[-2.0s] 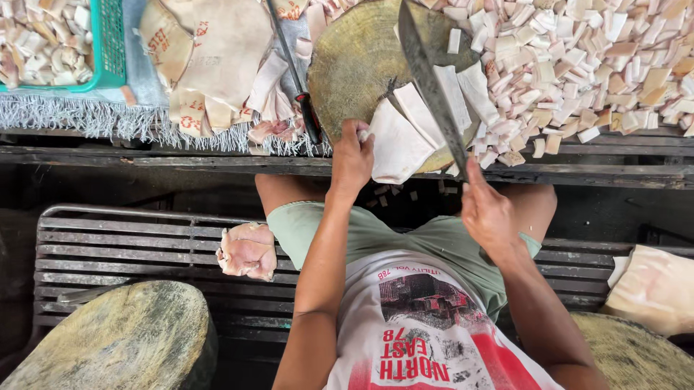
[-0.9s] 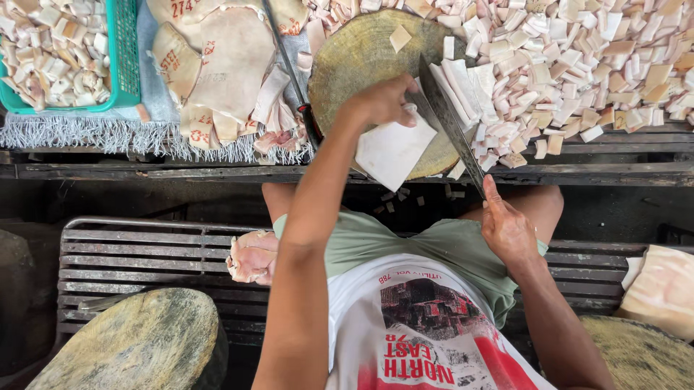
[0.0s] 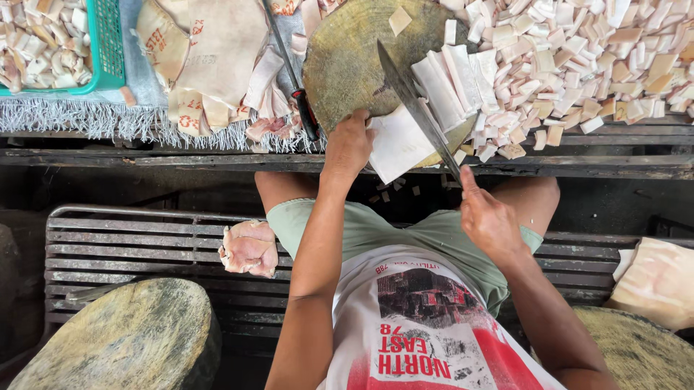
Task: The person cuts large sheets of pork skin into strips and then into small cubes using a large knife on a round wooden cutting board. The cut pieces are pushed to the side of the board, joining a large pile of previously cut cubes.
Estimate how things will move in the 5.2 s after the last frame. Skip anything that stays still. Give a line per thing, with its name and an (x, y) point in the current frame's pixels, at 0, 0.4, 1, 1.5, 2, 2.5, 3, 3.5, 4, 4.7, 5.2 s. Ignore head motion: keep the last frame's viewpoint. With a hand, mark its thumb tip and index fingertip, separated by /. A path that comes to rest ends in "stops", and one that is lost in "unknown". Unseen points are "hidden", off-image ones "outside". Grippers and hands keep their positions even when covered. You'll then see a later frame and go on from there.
large knife: (423, 119) (425, 123) (400, 123) (401, 131) (422, 107) (436, 92) (399, 137) (530, 101) (525, 92) (549, 42) outside
white pork skin sheet: (399, 143) (396, 139) (387, 142) (387, 144) (387, 143) (380, 145) (386, 145) hidden hidden hidden hidden
bunch of pork skin strips: (452, 85) (452, 85) (452, 85) (452, 85) (452, 87) (436, 96) (436, 96) (461, 103) (486, 86) (495, 79) (414, 53)
left hand: (373, 133)/(366, 120) (365, 126)/(361, 117) (360, 126)/(357, 121) (360, 123)/(358, 119) (359, 120)/(356, 120) (347, 149)/(335, 144) (394, 166)/(374, 143) (417, 121)/(484, 92) (429, 101)/(502, 71) (460, 84)/(505, 72) (386, 47)/(410, 27)
right hand: (465, 201)/(465, 165) (472, 203)/(470, 173) (448, 206)/(443, 172) (451, 208)/(447, 176) (460, 203)/(461, 168) (474, 212)/(487, 184) (442, 207)/(439, 175) (514, 187)/(536, 154) (503, 172)/(527, 146) (509, 113)/(537, 89) (473, 76)/(501, 43)

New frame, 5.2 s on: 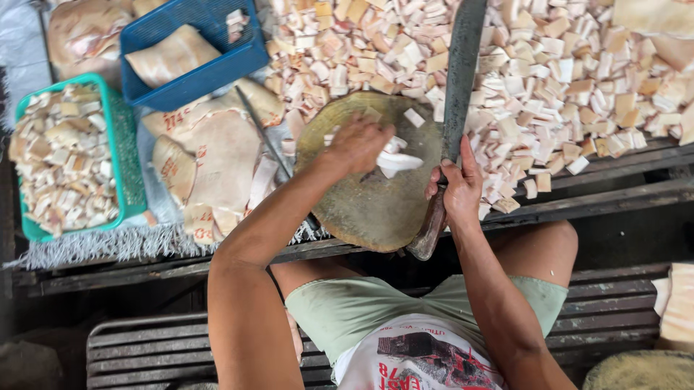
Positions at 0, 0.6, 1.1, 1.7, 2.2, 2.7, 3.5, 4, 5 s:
large knife: (458, 97) (406, 126) (436, 143) (439, 182) (526, 167) (476, 172) (523, 175) (465, 173) (425, 206)
bunch of pork skin strips: (390, 156) (339, 152) (342, 163) (333, 157) stops
pork skin strip: hidden hidden (324, 151) (419, 214) (418, 218) (418, 221) (420, 215) (416, 217) (440, 199)
pork skin strip: (399, 163) (356, 164) (356, 164) (356, 164) (356, 164) (356, 164) (356, 164) (356, 164) (357, 158)
left hand: (368, 150)/(385, 131) (325, 159)/(328, 133) (334, 165)/(330, 151) (406, 237)/(407, 205) (391, 247)/(393, 217) (381, 241)/(398, 225) (394, 231)/(403, 217) (393, 230)/(403, 220) (357, 178)/(339, 157)
right hand: (446, 164)/(466, 133) (415, 188)/(424, 153) (442, 206)/(453, 171) (485, 261)/(481, 227) (518, 266)/(536, 244) (518, 273)/(523, 242) (531, 273)/(549, 254) (516, 276)/(519, 246) (493, 280)/(483, 249)

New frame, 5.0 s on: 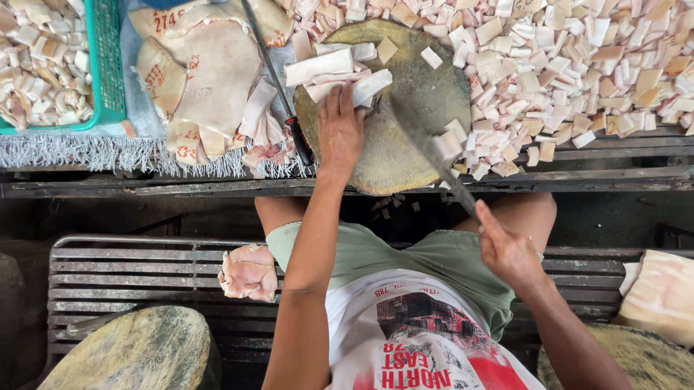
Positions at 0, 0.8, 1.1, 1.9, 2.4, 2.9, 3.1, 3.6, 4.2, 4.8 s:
large knife: (429, 152) (507, 105) (442, 137) (463, 119) (434, 138) (415, 159) (450, 137) (435, 122) (464, 104) (487, 107)
pork skin strip: (367, 87) (426, 155) (428, 159) (415, 166) (416, 160) (410, 171) (413, 164) hidden hidden hidden
pork skin strip: hidden hidden hidden hidden hidden hidden hidden hidden (354, 84) (356, 66)
left hand: (361, 112)/(346, 84) (407, 177)/(410, 150) (396, 189)/(401, 163) (387, 186)/(400, 170) (393, 182)/(404, 168) (393, 183)/(401, 173) (388, 173)/(395, 164) (340, 99)/(336, 72) (349, 96)/(342, 84) (349, 86)/(346, 74)
right hand: (486, 234)/(482, 201) (520, 213)/(541, 183) (485, 230)/(483, 195) (501, 230)/(510, 195) (479, 229)/(478, 195) (464, 242)/(460, 208) (485, 236)/(495, 200) (477, 207)/(477, 176) (488, 182)/(494, 150) (498, 192)/(508, 156)

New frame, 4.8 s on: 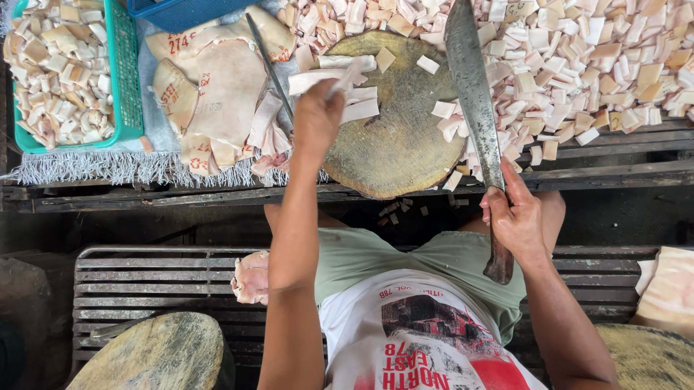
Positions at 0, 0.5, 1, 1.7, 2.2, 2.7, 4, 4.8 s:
large knife: (477, 110) (443, 126) (437, 137) (469, 123) (444, 144) (431, 149) (507, 115) (423, 160)
pork skin strip: (347, 78) (422, 164) (416, 164) (417, 171) (412, 173) hidden hidden hidden
pork skin strip: (358, 109) (358, 109) (358, 109) (358, 109) (358, 109) (339, 110) (417, 165) (409, 173)
left hand: (340, 97)/(338, 86) (397, 190)/(405, 171) (389, 190)/(401, 173) (399, 190)/(407, 176) (390, 176)/(393, 165) (343, 126)/(335, 101) (412, 184)/(407, 160) (401, 186)/(397, 171)
right hand: (493, 193)/(501, 157) (488, 220)/(491, 189) (484, 228)/(482, 195) (503, 239)/(515, 211) (485, 239)/(493, 203) (487, 224)/(480, 192) (510, 227)/(525, 205) (475, 240)/(468, 207)

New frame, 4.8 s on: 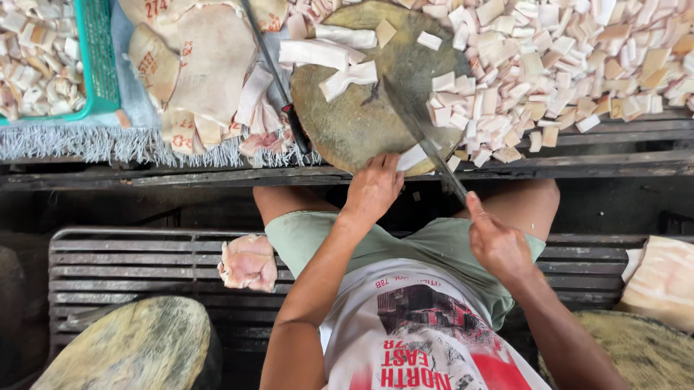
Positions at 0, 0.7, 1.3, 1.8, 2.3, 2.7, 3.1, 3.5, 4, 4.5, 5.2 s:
large knife: (425, 143) (454, 110) (433, 133) (415, 129) (437, 105) (477, 77) (454, 113) (465, 87) (473, 95) (457, 103) (527, 100)
pork skin strip: (412, 156) (403, 156) (411, 142) (409, 139) hidden hidden hidden hidden hidden hidden hidden
pork skin strip: (313, 53) (313, 53) (313, 53) (314, 49) (305, 39) (367, 62) (414, 150) (417, 147) (406, 155) stops
left hand: (401, 170)/(397, 154) (402, 169)/(393, 154) (376, 157)/(369, 152) (299, 62)/(303, 25) (301, 54)/(299, 38) (355, 76)/(357, 66) (405, 172)/(402, 145) (404, 173)/(399, 135) (387, 179)/(383, 153) (399, 175)/(389, 159) (403, 177)/(389, 163)
right hand: (475, 227)/(470, 193) (495, 220)/(503, 188) (480, 232)/(487, 196) (475, 210)/(469, 180) (494, 178)/(486, 154) (505, 162)/(509, 133) (486, 206)/(493, 170) (499, 208)/(512, 178) (509, 217)/(519, 182) (500, 210)/(509, 176) (510, 227)/(529, 202)

